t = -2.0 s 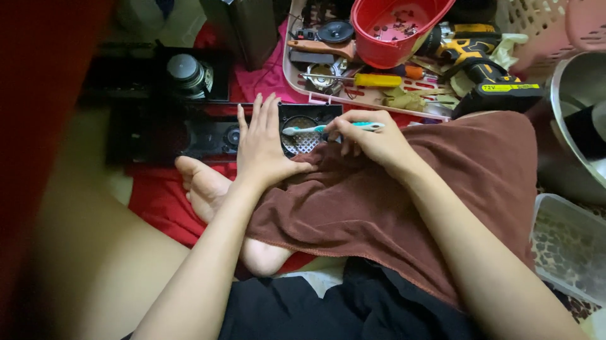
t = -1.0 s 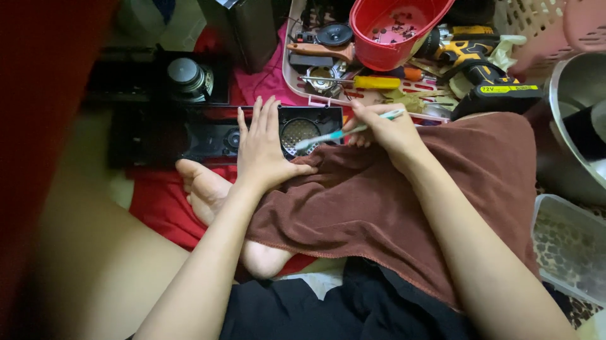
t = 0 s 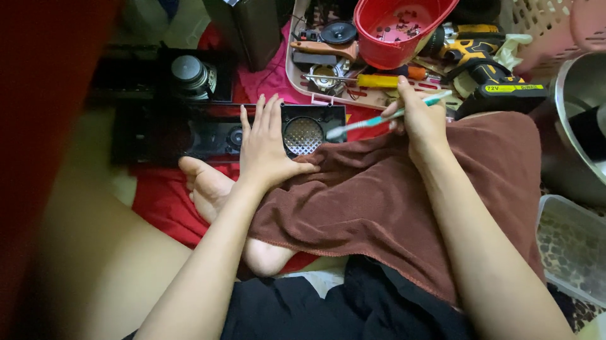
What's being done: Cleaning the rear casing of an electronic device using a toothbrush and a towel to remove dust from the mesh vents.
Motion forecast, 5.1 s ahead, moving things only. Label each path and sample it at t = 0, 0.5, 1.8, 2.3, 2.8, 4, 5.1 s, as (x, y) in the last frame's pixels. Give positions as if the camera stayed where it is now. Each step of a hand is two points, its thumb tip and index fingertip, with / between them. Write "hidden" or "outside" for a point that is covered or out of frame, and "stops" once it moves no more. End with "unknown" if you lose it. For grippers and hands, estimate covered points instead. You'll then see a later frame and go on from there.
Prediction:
teal and white toothbrush: (388, 115) (391, 116) (389, 113) (378, 126) (375, 117) (363, 117) (409, 95)
black plastic casing with mesh vents: (230, 135) (229, 134) (228, 134) (229, 132) (229, 135) (230, 131) (308, 135)
left hand: (313, 170)/(282, 97) (312, 170)/(282, 97) (313, 171)/(282, 98) (312, 170)/(283, 96) (363, 210)/(332, 199) (292, 125)/(277, 140) (401, 139)/(377, 148)
right hand: (403, 78)/(389, 107) (404, 78)/(391, 108) (417, 74)/(390, 103) (394, 87)/(378, 116) (394, 77)/(386, 103) (380, 104)/(376, 109) (436, 81)/(427, 87)

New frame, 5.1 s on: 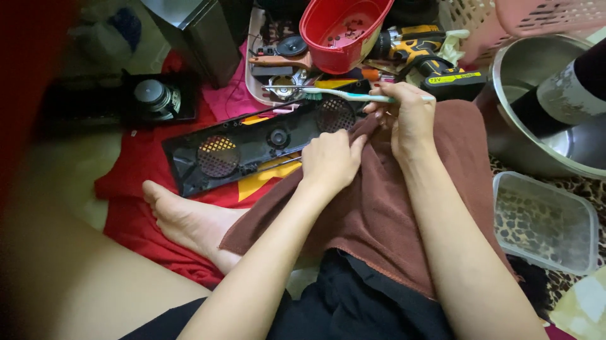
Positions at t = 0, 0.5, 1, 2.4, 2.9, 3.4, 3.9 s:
teal and white toothbrush: (365, 96) (364, 88) (360, 96) (352, 99) (318, 124) (301, 131) (302, 142)
black plastic casing with mesh vents: (273, 144) (273, 144) (273, 144) (308, 119) (315, 120) (311, 122) (312, 133)
left hand: (362, 138)/(343, 149) (346, 196)/(333, 216) (268, 160)/(250, 144) (283, 173)/(252, 107) (209, 143)/(187, 121) (211, 145)/(212, 153) (205, 134)/(210, 134)
right hand: (386, 81)/(379, 87) (394, 77)/(378, 82) (386, 80)/(370, 86) (373, 87)/(363, 92) (327, 114)/(333, 115) (313, 120)/(316, 118) (317, 139)/(319, 130)

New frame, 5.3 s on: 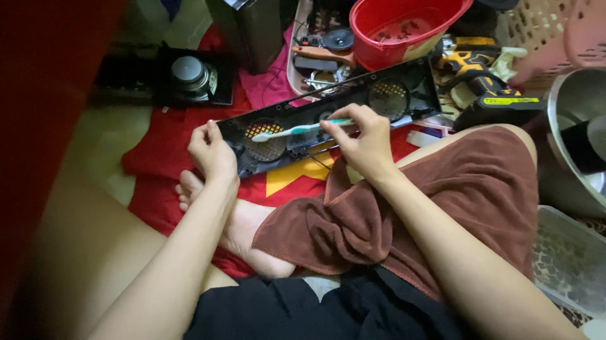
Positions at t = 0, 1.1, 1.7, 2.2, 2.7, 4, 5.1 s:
teal and white toothbrush: (303, 129) (294, 137) (299, 135) (299, 136) (300, 137) (313, 141) (315, 139)
right hand: (323, 126)/(329, 119) (315, 139)/(321, 130) (317, 136)/(322, 128) (317, 142)/(323, 134) (313, 137)/(318, 124) (315, 140)/(316, 138) (319, 136)/(320, 136)

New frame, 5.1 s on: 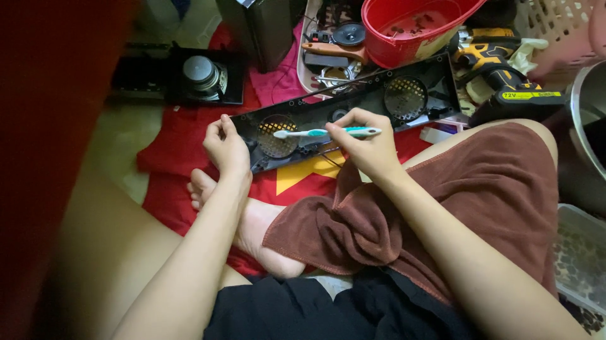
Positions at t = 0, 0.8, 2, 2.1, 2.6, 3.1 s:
teal and white toothbrush: (327, 132) (317, 143) (328, 127) (322, 134) (325, 129) (327, 128)
right hand: (330, 129)/(332, 129) (318, 139)/(318, 140) (330, 127)/(330, 125) (324, 136)/(323, 131) (328, 131)/(327, 127) (328, 129)/(327, 128)

